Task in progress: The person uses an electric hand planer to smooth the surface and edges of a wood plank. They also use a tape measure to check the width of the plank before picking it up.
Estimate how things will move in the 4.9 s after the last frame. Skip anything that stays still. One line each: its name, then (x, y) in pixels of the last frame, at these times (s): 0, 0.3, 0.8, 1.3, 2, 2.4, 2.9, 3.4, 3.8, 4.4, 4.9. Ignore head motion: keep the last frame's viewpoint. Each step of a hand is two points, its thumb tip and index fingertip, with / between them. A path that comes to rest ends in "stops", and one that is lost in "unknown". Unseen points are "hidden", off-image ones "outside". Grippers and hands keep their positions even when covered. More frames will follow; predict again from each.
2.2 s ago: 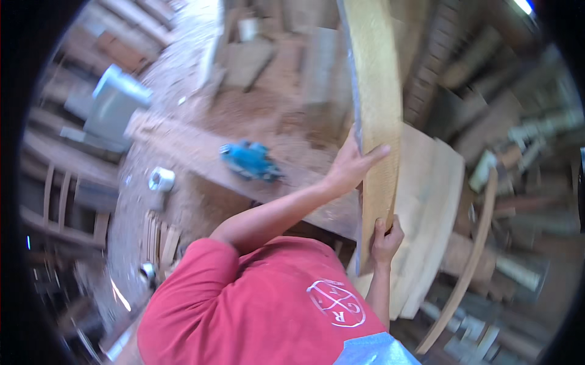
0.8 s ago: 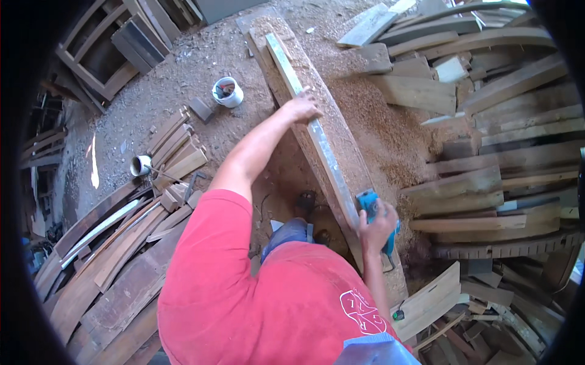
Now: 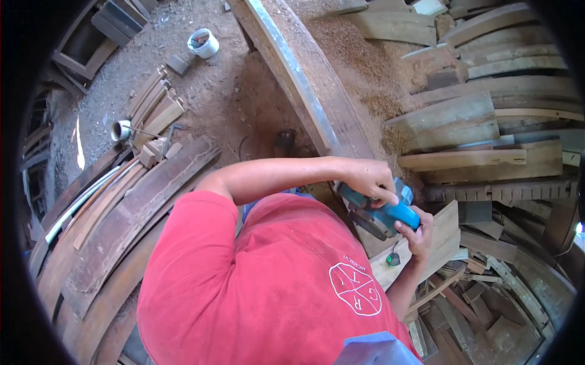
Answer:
blue electric hand planer: (379, 206) (380, 203) (368, 202) (369, 204) (350, 170) (346, 160) (340, 153) (329, 131) (310, 93) (279, 38) (255, 2)
left hand: (396, 207)/(375, 205) (389, 185)/(370, 190) (329, 146)/(328, 132) (327, 148)/(329, 142) (331, 155)/(342, 140) (338, 149)/(344, 130) (326, 132)/(311, 117) (319, 177)/(320, 175) (349, 199)/(352, 203) (316, 155)/(329, 143) (314, 145)/(327, 122)
right hand: (395, 221)/(401, 214) (375, 215)/(385, 209) (367, 213)/(374, 212) (367, 217)/(376, 214) (349, 183)/(357, 177) (348, 172)/(354, 148) (347, 168)/(352, 143) (336, 142)/(341, 119) (317, 92)/(319, 76) (286, 33)/(289, 23) outside

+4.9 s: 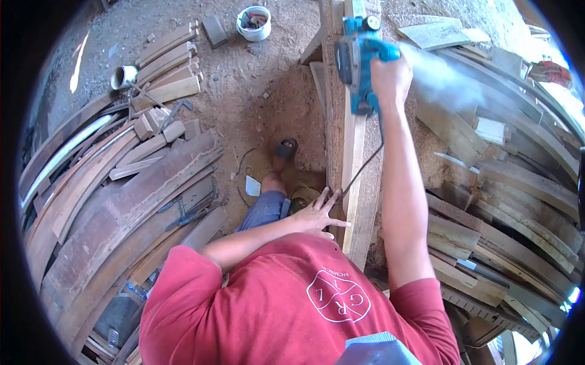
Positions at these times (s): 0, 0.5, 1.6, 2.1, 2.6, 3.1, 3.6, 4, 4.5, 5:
narrow wooden plank: (355, 132) (355, 132) (355, 132) (355, 132) (355, 132) (355, 132) (374, 210) (416, 315) (350, 364) (347, 329)
blue electric hand planer: (364, 62) (378, 25) (366, 21) (385, 78) (354, 255) (358, 264) (355, 269) stops
left hand: (329, 238)/(349, 224) (316, 196)/(312, 196) (296, 176)/(284, 176) (278, 195)/(279, 193) (284, 213)/(286, 208) (264, 204)/(265, 196) (361, 148)/(355, 148) (422, 322)/(443, 300) (352, 347)/(364, 357) (340, 323)/(347, 332)
right hand: (379, 60)/(384, 53) (389, 10)/(392, 19) (383, 10)/(388, 12) (395, 90)/(399, 87) (350, 271)/(359, 266) (348, 251)/(374, 246) (351, 285)/(361, 277) (337, 317)/(357, 321) outside (306, 328)/(312, 333)

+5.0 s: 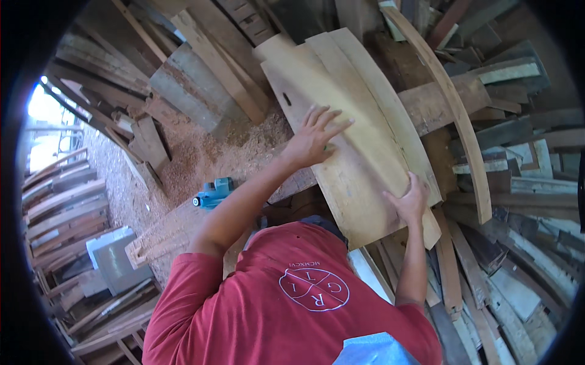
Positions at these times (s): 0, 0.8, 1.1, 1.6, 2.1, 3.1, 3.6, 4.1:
narrow wooden plank: (352, 123) (416, 105) (414, 113) (419, 111) stops
green and black tape measure: (320, 153) (320, 153) (320, 153) (319, 154) (377, 127) (382, 122) stops
wide wooden plank with a dark knot hole: (340, 182) (340, 182) (340, 182) (340, 182) (340, 182) (326, 153) (296, 170) (321, 162)
left hand: (332, 151)/(351, 126) (308, 182)/(315, 154) (307, 180)/(314, 155) (312, 179)/(318, 153) (300, 197)/(304, 182) (278, 184)/(285, 170) (275, 162)/(282, 159) (295, 176)/(294, 173)
right hand: (386, 194)/(409, 172) (433, 126)/(441, 136) (424, 127)/(433, 140) (346, 158)/(349, 136) (374, 131)/(385, 116) (397, 250)/(392, 242) (361, 239)/(356, 235) (375, 244)/(375, 244)

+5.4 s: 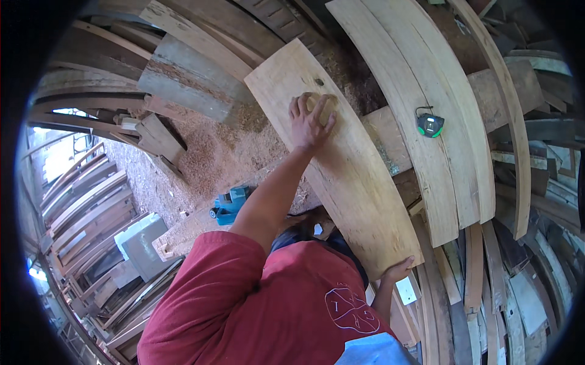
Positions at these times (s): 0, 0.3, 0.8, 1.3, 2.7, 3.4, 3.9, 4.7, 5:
wide wooden plank with a dark knot hole: (343, 164) (343, 163) (317, 194) (276, 205) (143, 264) (166, 272) (162, 276) (158, 279) (165, 273)
left hand: (333, 115)/(327, 96) (328, 113)/(319, 93) (295, 124)/(265, 107) (232, 183)/(232, 147) (123, 261)/(121, 249) (146, 272)/(147, 265) (154, 268)/(152, 256) stops
right hand: (414, 255)/(408, 253) (415, 256)/(411, 253) (366, 284)/(387, 282) (374, 281)/(390, 278) (379, 267)/(382, 218) (357, 250)/(362, 204) (356, 295)/(376, 225) (355, 318)/(382, 234) (358, 266)/(368, 199)

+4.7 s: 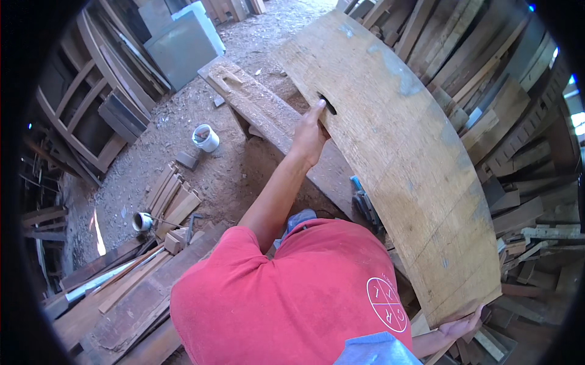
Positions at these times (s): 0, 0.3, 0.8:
wide wooden plank with a dark knot hole: (407, 160) (396, 162) (390, 159)
right hand: (485, 308)/(483, 296) (477, 299)/(472, 287) (461, 287)/(452, 276)

